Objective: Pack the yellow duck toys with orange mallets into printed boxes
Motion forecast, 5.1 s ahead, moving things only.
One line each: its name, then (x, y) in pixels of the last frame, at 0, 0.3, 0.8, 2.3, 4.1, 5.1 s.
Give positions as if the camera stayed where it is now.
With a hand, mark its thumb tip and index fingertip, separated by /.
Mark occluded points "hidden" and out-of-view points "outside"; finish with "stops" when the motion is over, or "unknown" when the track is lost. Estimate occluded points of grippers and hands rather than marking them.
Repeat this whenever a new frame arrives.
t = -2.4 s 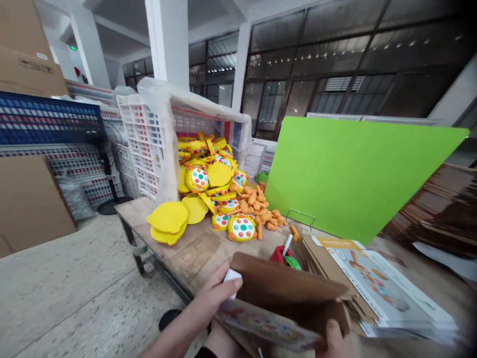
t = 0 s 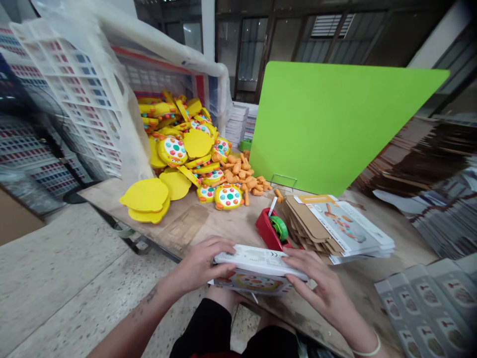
printed toy box: (255, 271) (254, 269) (262, 273) (251, 250) (233, 280) (241, 265)
yellow duck toy: (145, 195) (145, 195) (145, 195) (145, 195) (154, 193) (228, 262)
left hand: (233, 266)/(235, 255) (231, 264)/(235, 255) (244, 286)/(257, 265) (239, 257)/(249, 233) (139, 189)/(136, 188) (208, 209)/(212, 215)
right hand: (290, 276)/(282, 262) (291, 278)/(278, 264) (287, 286)/(273, 272) (260, 258)/(263, 267) (266, 265)/(267, 252) (276, 283)/(276, 255)

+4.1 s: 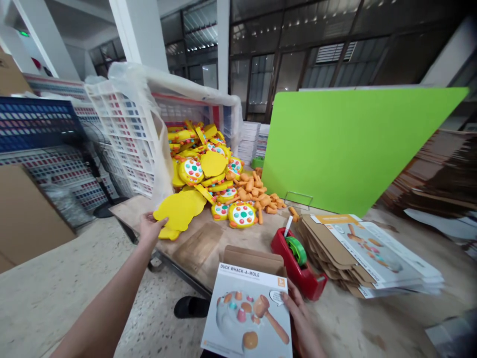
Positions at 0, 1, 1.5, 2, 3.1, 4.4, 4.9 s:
printed toy box: (250, 306) (257, 289) (265, 293) (273, 298) (272, 283) (281, 318) (286, 324)
yellow duck toy: (175, 210) (245, 282) (253, 279) (262, 276) (258, 282) (233, 321) (228, 317)
orange toy mallet: hidden hidden hidden hidden (262, 292) outside outside
left hand: (163, 206)/(160, 205) (225, 228)/(229, 233) unknown
right hand: (284, 292)/(285, 276) (298, 314)/(295, 280) unknown

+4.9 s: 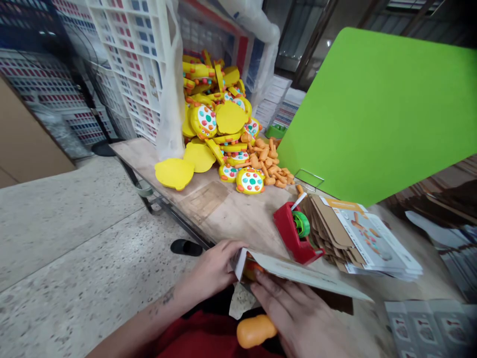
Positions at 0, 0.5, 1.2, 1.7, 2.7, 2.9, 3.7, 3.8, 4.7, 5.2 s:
printed toy box: (291, 280) (284, 269) (296, 283) (294, 281) (280, 253) (287, 253) (287, 259) (288, 257) (290, 257) (296, 244)
yellow duck toy: (253, 270) (268, 268) (268, 281) (270, 275) (268, 251) (270, 253) hidden hidden hidden hidden
orange toy mallet: (258, 330) (289, 314) (299, 328) (306, 332) (306, 270) (306, 260) hidden hidden hidden hidden
left hand: (235, 268)/(249, 249) (240, 270)/(245, 248) (242, 275)/(256, 253) (244, 276)/(250, 253) (255, 266)/(253, 231) (246, 239)/(254, 223) (263, 263)/(266, 245) (265, 258)/(269, 240) (265, 257)/(275, 244) (274, 247)/(293, 245)
right hand: (286, 305)/(255, 291) (323, 311)/(284, 283) (313, 321)/(284, 298) (328, 325)/(300, 309) (319, 267)/(296, 258) (348, 262)/(346, 246) (320, 280)/(320, 260) (317, 274)/(318, 255) (317, 271)/(324, 260) (320, 236)/(315, 237)

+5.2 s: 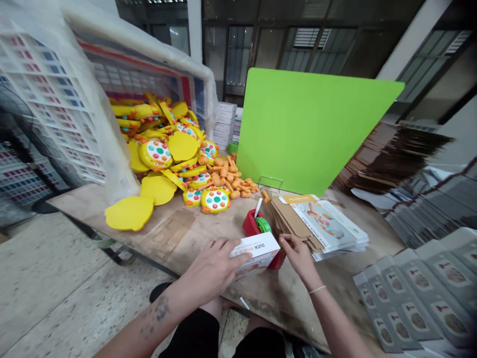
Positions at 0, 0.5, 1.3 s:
right hand: (281, 238)/(280, 240) (280, 244)/(283, 252) (254, 264)/(257, 273)

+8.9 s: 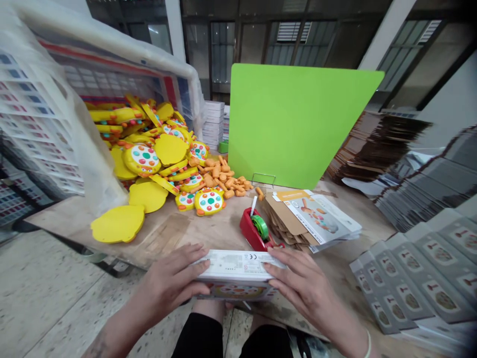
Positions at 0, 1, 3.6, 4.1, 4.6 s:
printed toy box: (237, 273) (225, 257) (220, 291) (224, 251) (231, 241)
yellow duck toy: (118, 224) (118, 224) hidden (126, 214) (211, 289)
left hand: (202, 280)/(212, 265) (214, 265)/(224, 252) unknown
right hand: (272, 282)/(264, 266) (271, 237)/(275, 245) (251, 270)/(251, 255) (250, 266)/(255, 241) (252, 277)/(254, 248)

